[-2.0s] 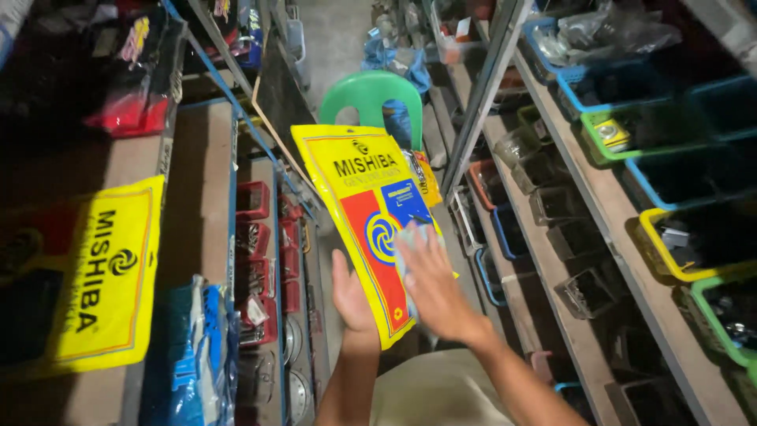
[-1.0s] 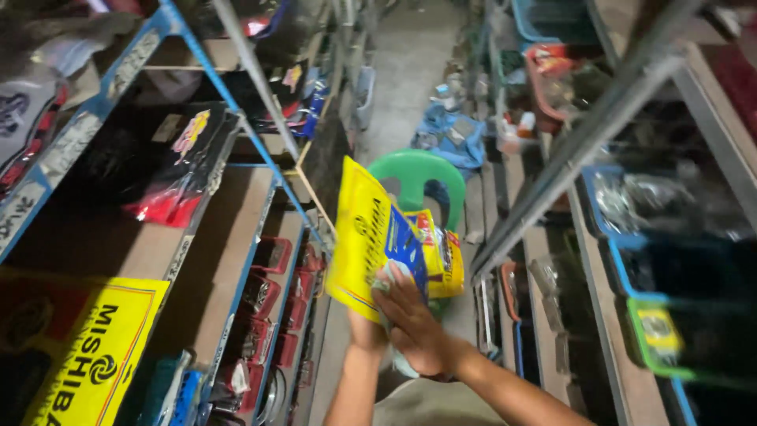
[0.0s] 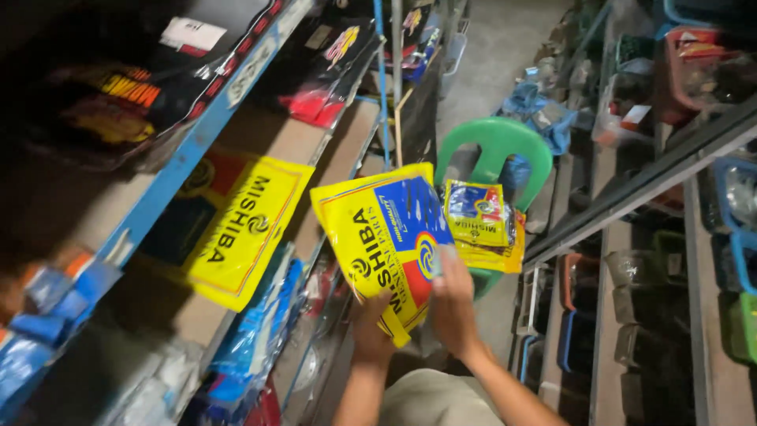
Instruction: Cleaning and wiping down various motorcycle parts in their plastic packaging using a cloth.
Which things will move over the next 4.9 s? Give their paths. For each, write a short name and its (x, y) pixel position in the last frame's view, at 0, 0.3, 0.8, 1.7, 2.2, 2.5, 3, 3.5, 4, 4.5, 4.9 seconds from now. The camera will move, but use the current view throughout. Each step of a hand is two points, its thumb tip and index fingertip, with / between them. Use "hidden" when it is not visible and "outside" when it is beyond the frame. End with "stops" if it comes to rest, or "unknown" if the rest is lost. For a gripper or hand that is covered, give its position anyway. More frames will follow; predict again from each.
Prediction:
large yellow Mishiba parts packet: (388, 246) (364, 263) (281, 260) (142, 314) (70, 403) stops
yellow Mishiba cable packet: (477, 213) (477, 213) (477, 213) (477, 213) (477, 213) (477, 213) (445, 264) (428, 288) (358, 347) outside outside
light blue cloth: (438, 267) (429, 327) (391, 247) (267, 313) (397, 295) (455, 299) (447, 293) (445, 307) (376, 407) outside outside
left hand: (388, 300)/(386, 274) (369, 342)/(363, 311) (271, 366)/(268, 354) (170, 373)/(194, 360) (365, 300)/(372, 291) (438, 294)/(435, 290) (407, 305)/(401, 311) (419, 293)/(417, 290) outside/(337, 413) outside outside
right hand: (438, 282)/(439, 251) (433, 282)/(421, 272) (384, 254)/(388, 207) (240, 298)/(219, 270) (395, 276)/(391, 260) (463, 280)/(464, 270) (449, 281)/(451, 274) (430, 274)/(424, 256) outside/(359, 366) outside outside

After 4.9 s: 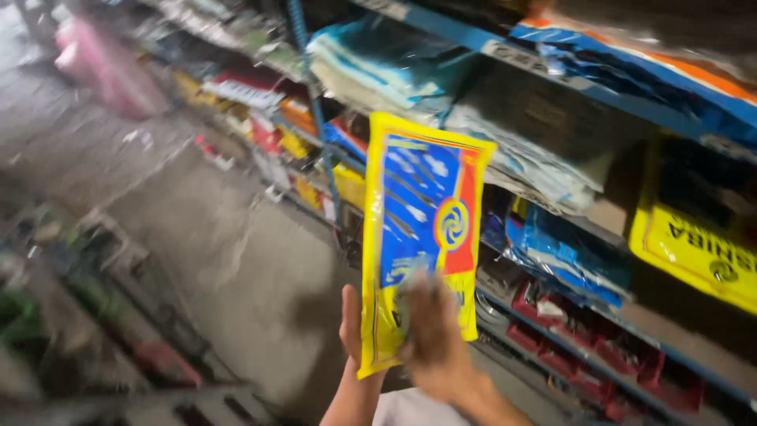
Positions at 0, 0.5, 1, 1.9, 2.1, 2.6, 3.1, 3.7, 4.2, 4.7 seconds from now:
yellow Mishiba cable packet: (422, 237) (429, 318) (389, 348) (292, 407) outside outside outside outside (280, 412) (269, 417)
light blue cloth: (410, 288) (438, 400) (385, 410) outside outside outside outside outside outside outside
left hand: (349, 294)/(386, 283) (384, 384)/(422, 337) (357, 403)/(377, 375) outside/(313, 399) outside/(337, 389) outside outside outside outside outside/(261, 401)
right hand: (407, 349)/(429, 280) outside/(437, 398) outside outside outside/(303, 418) outside outside outside outside outside

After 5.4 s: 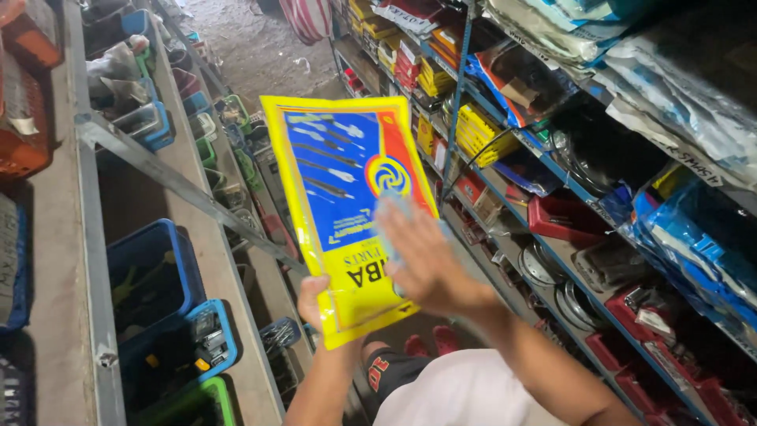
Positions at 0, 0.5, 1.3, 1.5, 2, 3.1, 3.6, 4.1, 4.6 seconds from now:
yellow Mishiba cable packet: (352, 211) (365, 207) (399, 213) (388, 214) (422, 188) (407, 170) (369, 170) (396, 195) (424, 216)
light blue cloth: (389, 225) (380, 222) (360, 210) (383, 203) (429, 182) (429, 190) (389, 227) (386, 211) (389, 207)
left hand: (325, 280)/(333, 234) (329, 274)/(346, 254) (392, 283)/(364, 257) (388, 307)/(385, 223) (416, 302)/(426, 238) (375, 252)/(373, 227) (346, 245)/(346, 214) (399, 272)/(370, 224) (406, 302)/(391, 242)
right hand: (388, 264)/(374, 217) (384, 270)/(368, 215) (377, 258)/(347, 214) (387, 247)/(368, 202) (408, 202)/(425, 139) (428, 218)/(428, 174) (391, 265)/(376, 221) (402, 251)/(374, 212) (406, 255)/(381, 203)

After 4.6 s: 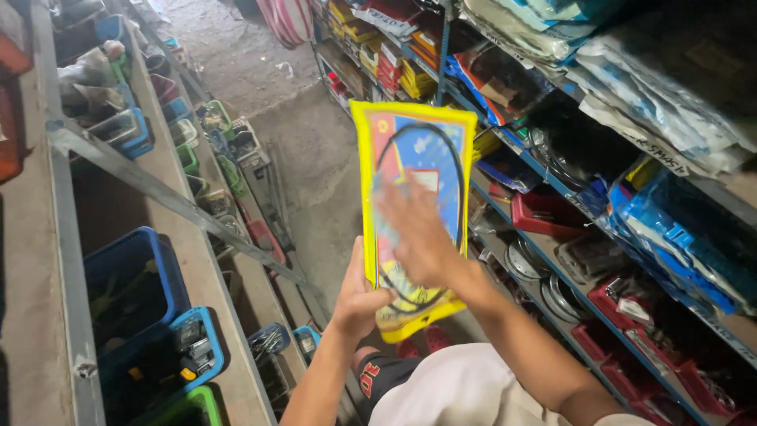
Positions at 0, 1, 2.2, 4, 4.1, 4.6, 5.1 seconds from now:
yellow Mishiba cable packet: (416, 213) (402, 232) (407, 226) (407, 236) (413, 227) (392, 240) (379, 231)
light blue cloth: (382, 204) (393, 190) (392, 193) (366, 234) (370, 225) (374, 216) (374, 238)
left hand: (397, 297)/(383, 238) (406, 280)/(371, 218) (390, 293)/(392, 246) (349, 269)/(370, 240) (377, 278)/(377, 224) (377, 272)/(378, 223) (367, 274)/(364, 230)
right hand: (398, 251)/(374, 200) (403, 238)/(380, 190) (398, 238)/(377, 196) (385, 255)/(360, 222) (389, 247)/(370, 211) (379, 267)/(382, 200) (382, 252)/(370, 212)

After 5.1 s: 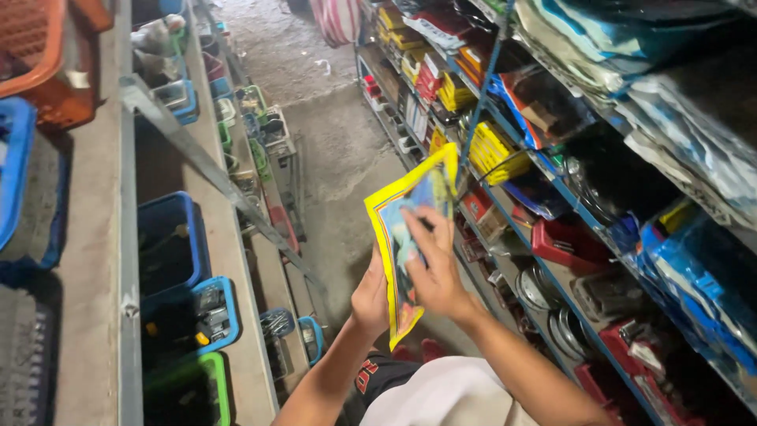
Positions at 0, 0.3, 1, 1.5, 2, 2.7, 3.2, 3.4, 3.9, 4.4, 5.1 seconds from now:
yellow Mishiba cable packet: (410, 231) (393, 257) (406, 242) (414, 257) (406, 242) (418, 256) (428, 273) (433, 267) (427, 270) (438, 273) (442, 289)
light blue cloth: (405, 237) (396, 239) (398, 210) (399, 206) (402, 217) (418, 214) (513, 225) (526, 228) (500, 220) (470, 228) (522, 259)
left hand: (393, 271)/(395, 227) (362, 247)/(379, 216) (385, 267)/(389, 217) (388, 268)/(387, 211) (427, 295)/(400, 215) (419, 280)/(421, 245) (424, 278)/(420, 274) (415, 273)/(406, 262) (408, 266)/(404, 250) (415, 272)/(412, 257) (423, 274)/(422, 260)
right hand: (410, 252)/(404, 211) (409, 270)/(392, 235) (408, 260)/(400, 215) (424, 256)/(404, 208) (431, 264)/(408, 209) (421, 246)/(413, 212) (416, 248)/(431, 250) (431, 219)/(453, 235) (448, 225)/(453, 229) (476, 222)/(490, 240) (458, 242)/(469, 258)

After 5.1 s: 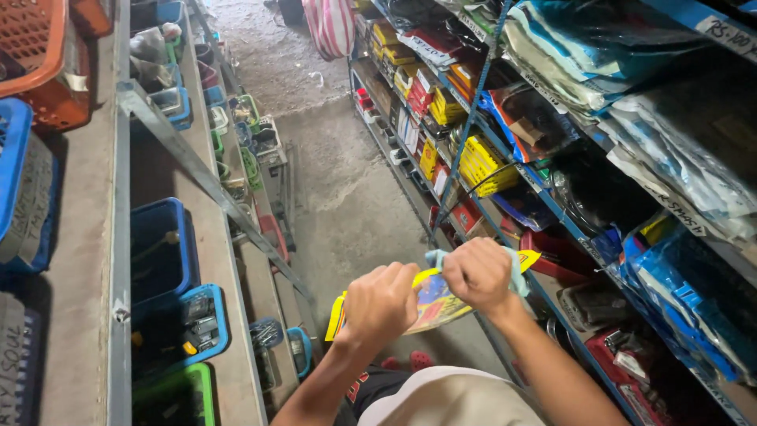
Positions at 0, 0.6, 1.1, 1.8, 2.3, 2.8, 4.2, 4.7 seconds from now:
yellow Mishiba cable packet: (433, 298) (442, 277) (432, 301) (424, 287) (422, 284) (414, 271) (416, 245) (414, 262)
light blue cloth: (511, 270) (491, 194) (447, 266) (432, 231) (446, 208) (440, 204) (475, 208) (428, 219)
left hand: (415, 283)/(414, 269) (401, 259)/(403, 256) (436, 294)/(431, 251) (411, 261)/(401, 242) (401, 258)/(395, 250) (392, 253)/(382, 243) (359, 237)/(341, 223) (422, 258)/(411, 227)
right hand: (449, 252)/(460, 268) (513, 197)/(496, 186) (446, 258)/(448, 251) (442, 230)/(438, 225) (446, 236)/(439, 221) (443, 232)/(437, 215) (475, 213)/(474, 201) (436, 234)/(435, 221)

